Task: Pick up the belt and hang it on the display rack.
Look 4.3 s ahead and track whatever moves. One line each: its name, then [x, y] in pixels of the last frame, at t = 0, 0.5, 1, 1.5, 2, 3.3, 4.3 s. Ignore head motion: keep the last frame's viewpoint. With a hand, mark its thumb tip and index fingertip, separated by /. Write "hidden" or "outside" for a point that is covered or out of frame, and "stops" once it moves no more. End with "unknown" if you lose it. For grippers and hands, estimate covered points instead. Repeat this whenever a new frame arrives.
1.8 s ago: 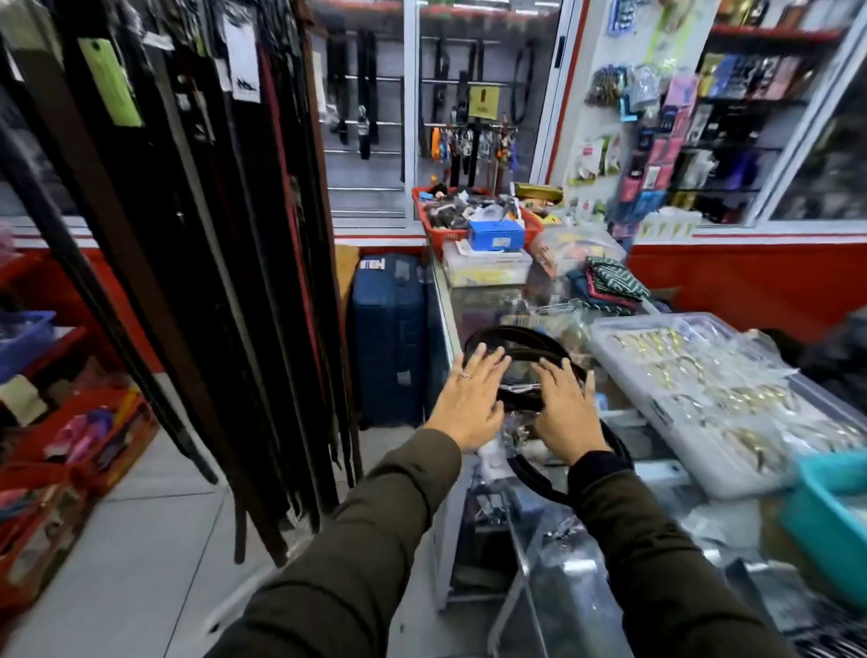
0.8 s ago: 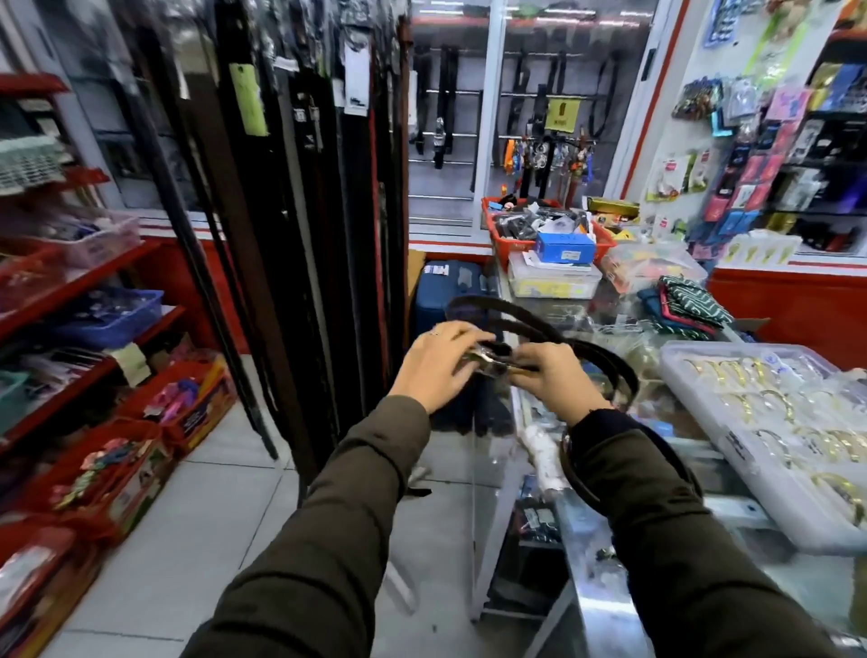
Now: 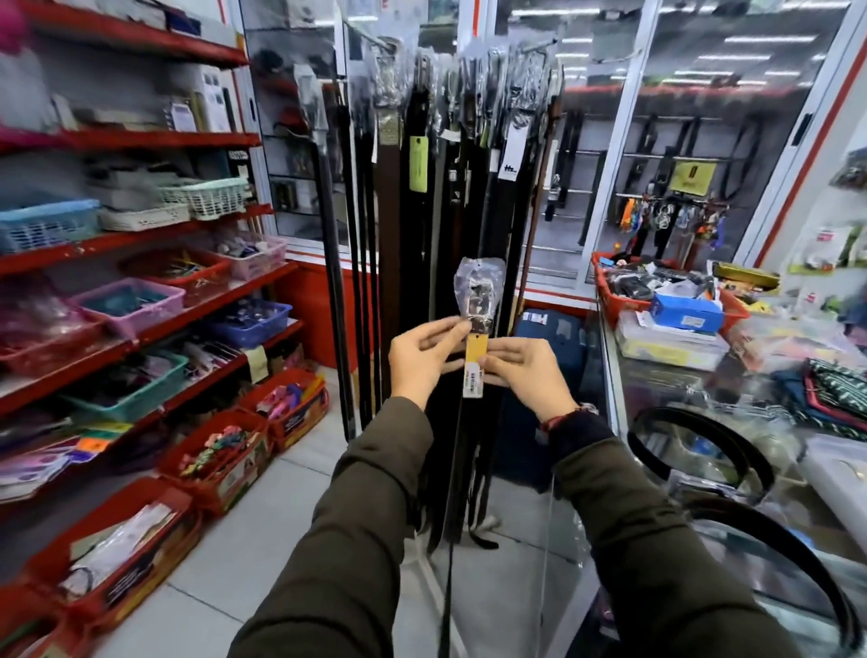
black belt with yellow tag: [461, 434] [388, 328] [360, 255] [372, 259] [363, 274] stops
dark brown belt with yellow tag: [775, 549] hidden hidden hidden hidden [775, 571] [567, 466]
left hand: [466, 329]/[462, 324] [380, 213]/[381, 206] [340, 83]/[338, 86] [351, 105]/[350, 110] [407, 227]/[396, 177] [731, 615]/[717, 594] [520, 411]/[519, 407]
right hand: [479, 358]/[475, 346] [394, 217]/[393, 204] [355, 94]/[357, 90] [366, 115]/[366, 111] [450, 231]/[470, 183] outside/[799, 646] [541, 442]/[535, 421]

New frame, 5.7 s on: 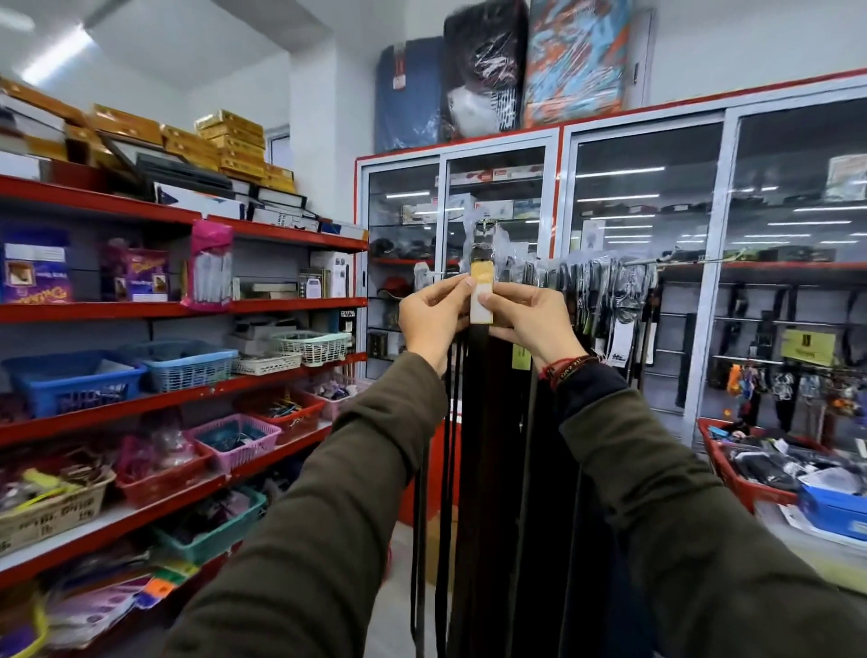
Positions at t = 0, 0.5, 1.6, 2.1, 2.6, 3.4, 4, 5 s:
dark brown belt with yellow tag: [477, 434] [467, 422] [479, 452] stops
wide black belt with yellow tag: outside outside outside outside outside outside [734, 587] [703, 446]
left hand: [470, 286]/[470, 281] [464, 295]/[464, 291] [508, 411]/[511, 374] [708, 601]/[714, 558] outside [790, 615]/[749, 575] [710, 472]/[687, 459] [673, 315]/[664, 322]
right hand: [482, 296]/[481, 288] [472, 306]/[473, 300] [563, 408]/[567, 383] [783, 626]/[798, 586] outside outside/[846, 656] [736, 533]/[732, 518] [688, 326]/[679, 325]

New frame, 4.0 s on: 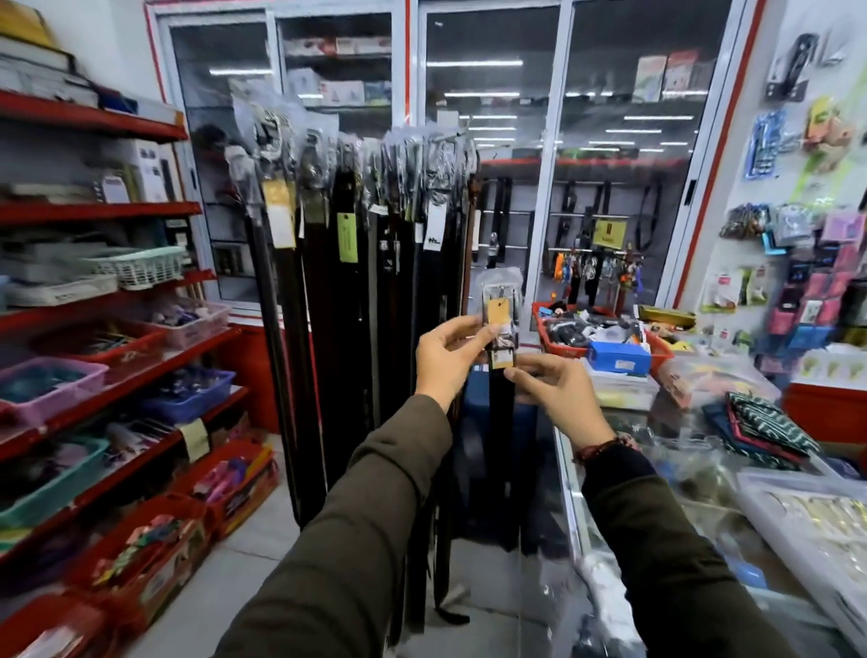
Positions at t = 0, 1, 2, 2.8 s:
wide black belt with yellow tag: [500, 414] [474, 301] [440, 267] [440, 267]
left hand: [493, 331]/[481, 324] [464, 190]/[461, 199] [439, 214]/[437, 159] [265, 190]/[241, 128]
right hand: [509, 375]/[509, 364] [478, 200]/[475, 202] [459, 228]/[466, 179] [317, 204]/[326, 150]

